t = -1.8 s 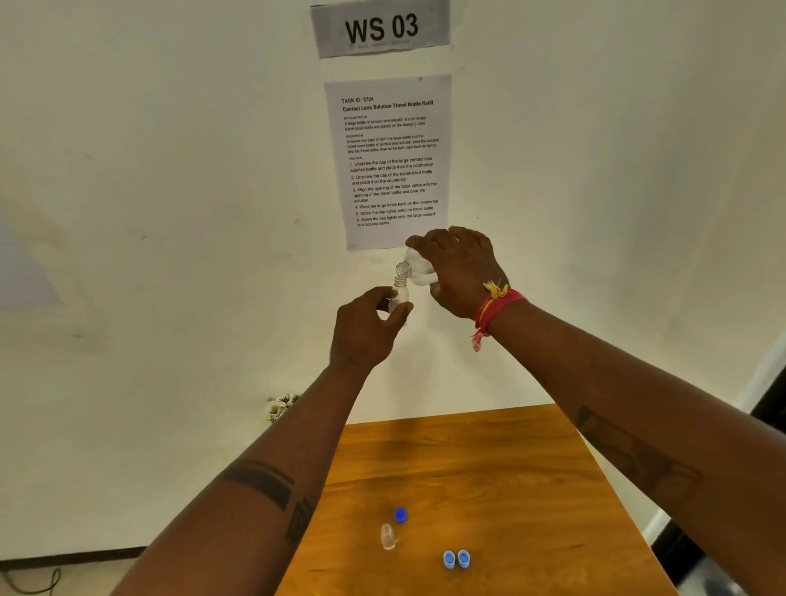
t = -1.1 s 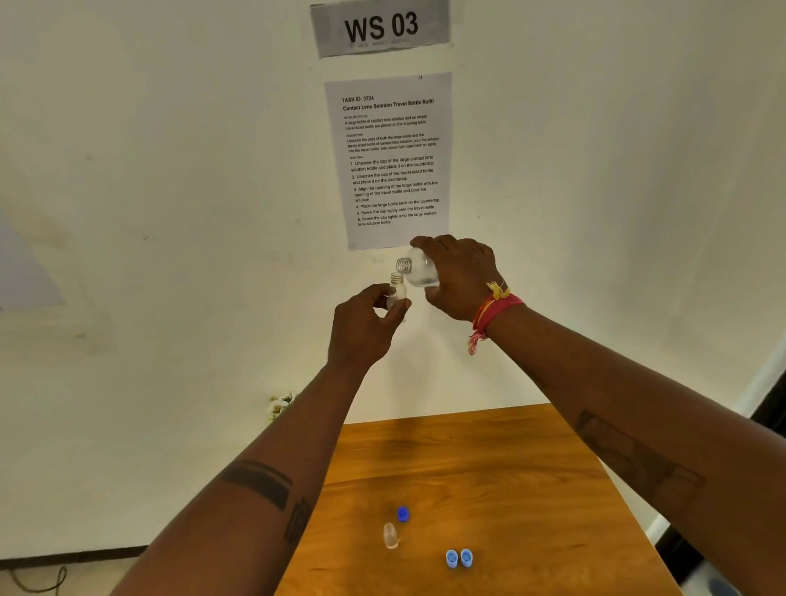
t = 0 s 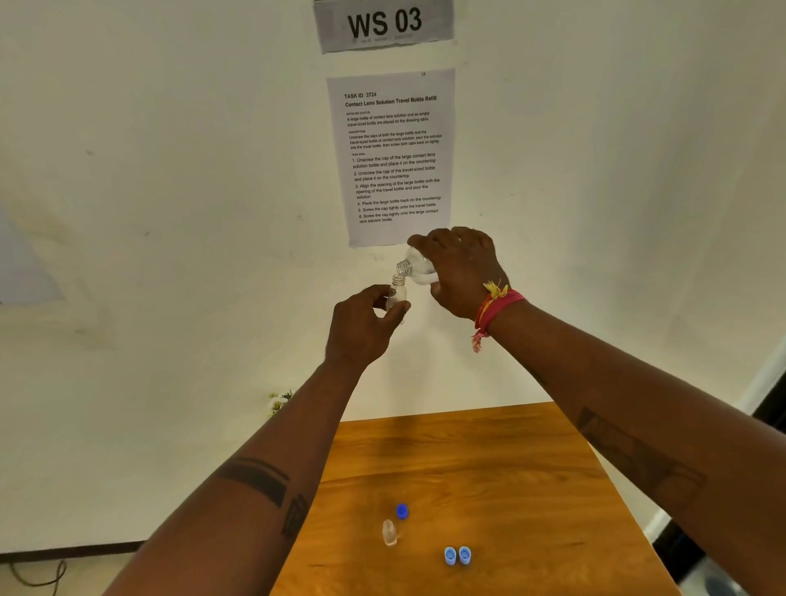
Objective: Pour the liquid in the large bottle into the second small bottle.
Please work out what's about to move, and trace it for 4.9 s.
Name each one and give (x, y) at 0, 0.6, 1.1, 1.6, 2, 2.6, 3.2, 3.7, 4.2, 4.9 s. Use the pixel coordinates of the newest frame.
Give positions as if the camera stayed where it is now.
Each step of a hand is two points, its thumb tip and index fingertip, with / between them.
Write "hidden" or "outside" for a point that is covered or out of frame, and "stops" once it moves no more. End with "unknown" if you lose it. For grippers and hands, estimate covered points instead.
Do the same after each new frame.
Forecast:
large clear plastic bottle: (425, 264) (422, 265) (423, 263) (421, 262) (421, 262) (422, 262) (422, 262) (426, 272) (448, 391) (465, 502)
small clear bottle: (397, 294) (395, 295) (394, 294) (394, 293) (394, 293) (395, 292) (395, 292) (397, 300) (412, 399) (430, 556)
left hand: (402, 301)/(392, 291) (400, 303)/(390, 294) (401, 302)/(389, 292) (400, 301)/(389, 292) (399, 300)/(389, 290) (401, 300)/(392, 290) (402, 299)/(393, 289) (403, 307)/(394, 295) (419, 406)/(412, 395) (436, 562)/(429, 544)
right hand: (440, 283)/(419, 241) (440, 284)/(416, 242) (439, 282)/(416, 241) (440, 282)/(416, 241) (438, 280)/(415, 239) (440, 279)/(416, 238) (441, 277)/(416, 237) (436, 295)/(421, 248) (436, 408)/(448, 370) (453, 517)/(468, 480)

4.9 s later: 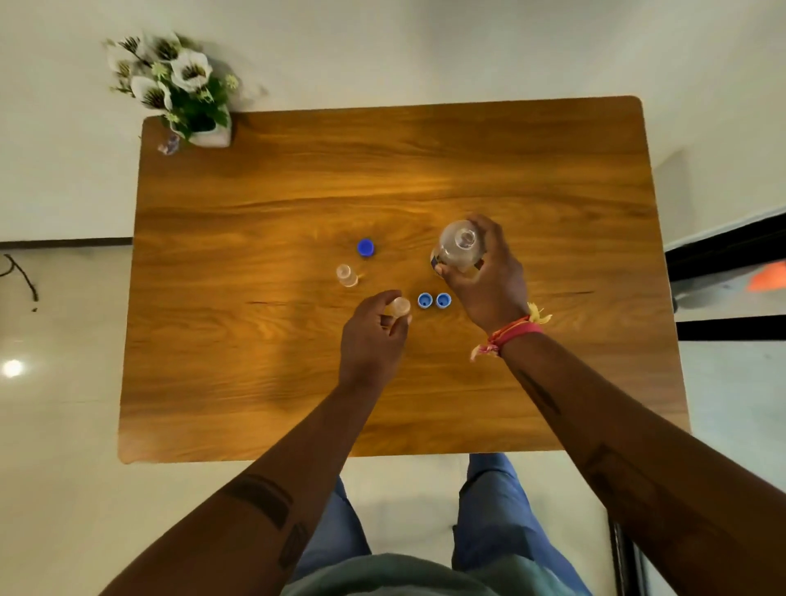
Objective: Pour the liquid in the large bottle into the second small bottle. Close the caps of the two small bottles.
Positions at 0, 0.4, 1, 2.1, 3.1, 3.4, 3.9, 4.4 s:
small light blue cap: (443, 300) (443, 300) (440, 302) (404, 334) (406, 302) (398, 301) stops
left hand: (407, 315)/(400, 293) (407, 312)/(401, 289) (390, 337)/(381, 321) (377, 320)/(377, 319) (403, 318)/(398, 279) (397, 312)/(404, 287) stops
right hand: (438, 268)/(469, 221) (443, 279)/(502, 214) (422, 324)/(434, 285) (394, 342)/(397, 307) (407, 311)/(402, 292) (398, 307)/(395, 291) (387, 306)/(409, 282) (388, 298)/(408, 289)

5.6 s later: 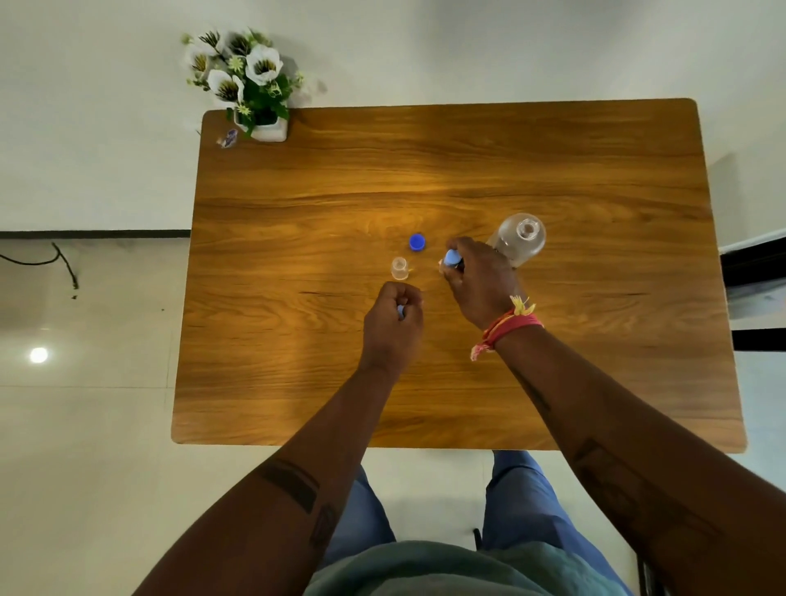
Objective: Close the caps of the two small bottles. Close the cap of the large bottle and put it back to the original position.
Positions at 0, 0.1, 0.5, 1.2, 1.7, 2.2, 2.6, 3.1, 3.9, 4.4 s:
dark blue bottle cap: (416, 242) (416, 242) (416, 242) (416, 242) (416, 242) (416, 242) (416, 242) (416, 242) (416, 242) (408, 219)
small light blue cap: (400, 310) (402, 306) (404, 295) (401, 255) (394, 257) stops
left hand: (410, 308)/(420, 298) (416, 301)/(415, 292) (419, 300)/(406, 274) (404, 292)/(380, 249) (397, 276)/(404, 266) (400, 271)/(401, 265) (398, 270)/(401, 265) (398, 275)/(400, 268) (409, 278)/(396, 255) (371, 285)/(378, 242)
right hand: (445, 266)/(451, 245) (447, 267)/(455, 238) (431, 280)/(435, 275) (405, 263)/(398, 246) (384, 265)/(404, 251) (381, 264)/(419, 260) (382, 265)/(406, 240) (384, 266)/(415, 255) (414, 231)/(413, 218) (405, 220)/(411, 208)

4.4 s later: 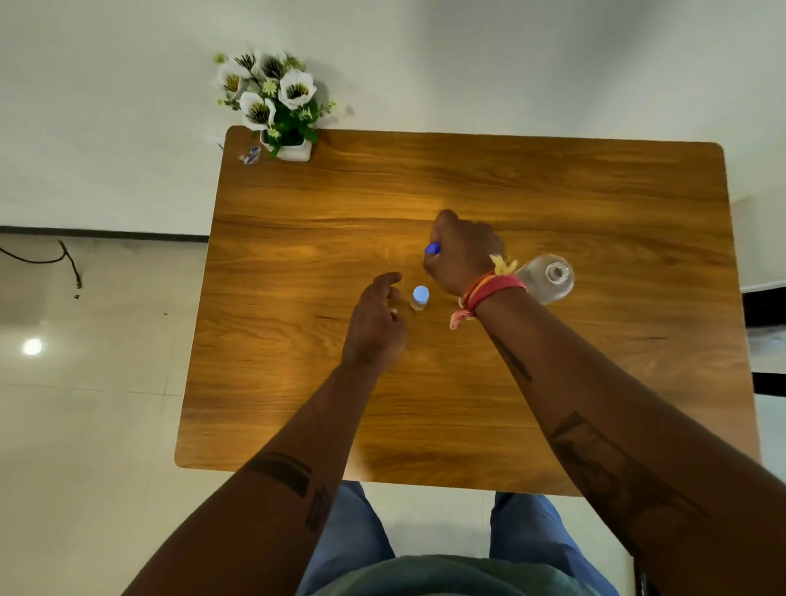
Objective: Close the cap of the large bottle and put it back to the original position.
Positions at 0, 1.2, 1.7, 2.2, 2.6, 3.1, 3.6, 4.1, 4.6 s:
large clear plastic bottle: (543, 280) (539, 280) (545, 279) (549, 279) (552, 281) (553, 279) (509, 176) (357, 122) (346, 126)
dark blue bottle cap: (432, 249) (566, 267) (573, 268) (575, 268) (573, 267) (575, 264) (526, 143) (350, 87) (339, 94)
left hand: (391, 314)/(401, 271) (551, 300)/(537, 249) (554, 298)/(540, 252) (560, 298)/(541, 253) (561, 299)/(540, 251) (559, 294)/(541, 246) (491, 216)/(476, 143) (352, 177)/(328, 137) (338, 179)/(324, 137)
right hand: (431, 252)/(438, 240) (552, 274)/(560, 257) (547, 284)/(575, 247) (561, 286)/(569, 244) (576, 299)/(599, 240) (534, 301)/(564, 257) (480, 202)/(523, 149) (342, 147)/(367, 98) (333, 154)/(360, 108)

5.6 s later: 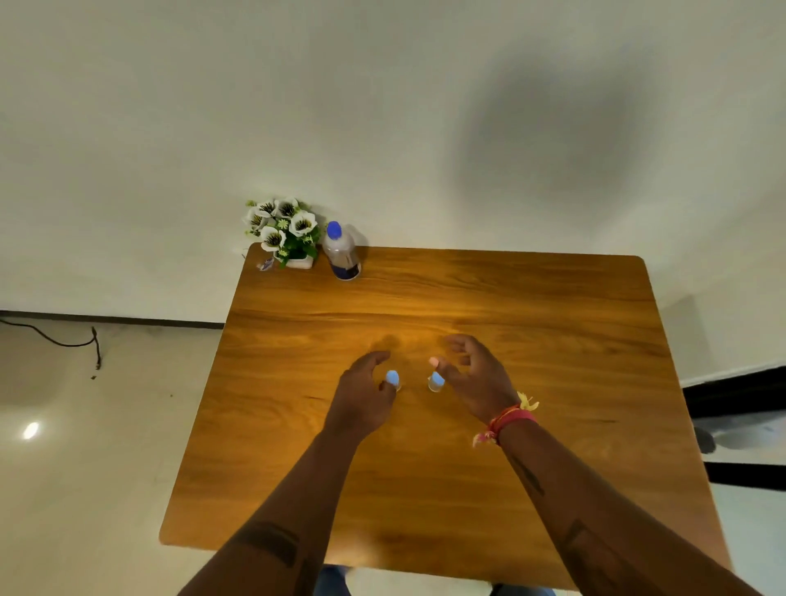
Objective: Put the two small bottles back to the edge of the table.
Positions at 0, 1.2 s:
small clear bottle: (436, 383) (519, 333)
small clear bottle: (393, 382) (470, 328)
small light blue cap: (437, 379) (523, 325)
small light blue cap: (392, 377) (474, 318)
left hand: (391, 381)/(386, 352) (481, 330)/(474, 314)
right hand: (434, 357)/(449, 336) (507, 337)/(518, 326)

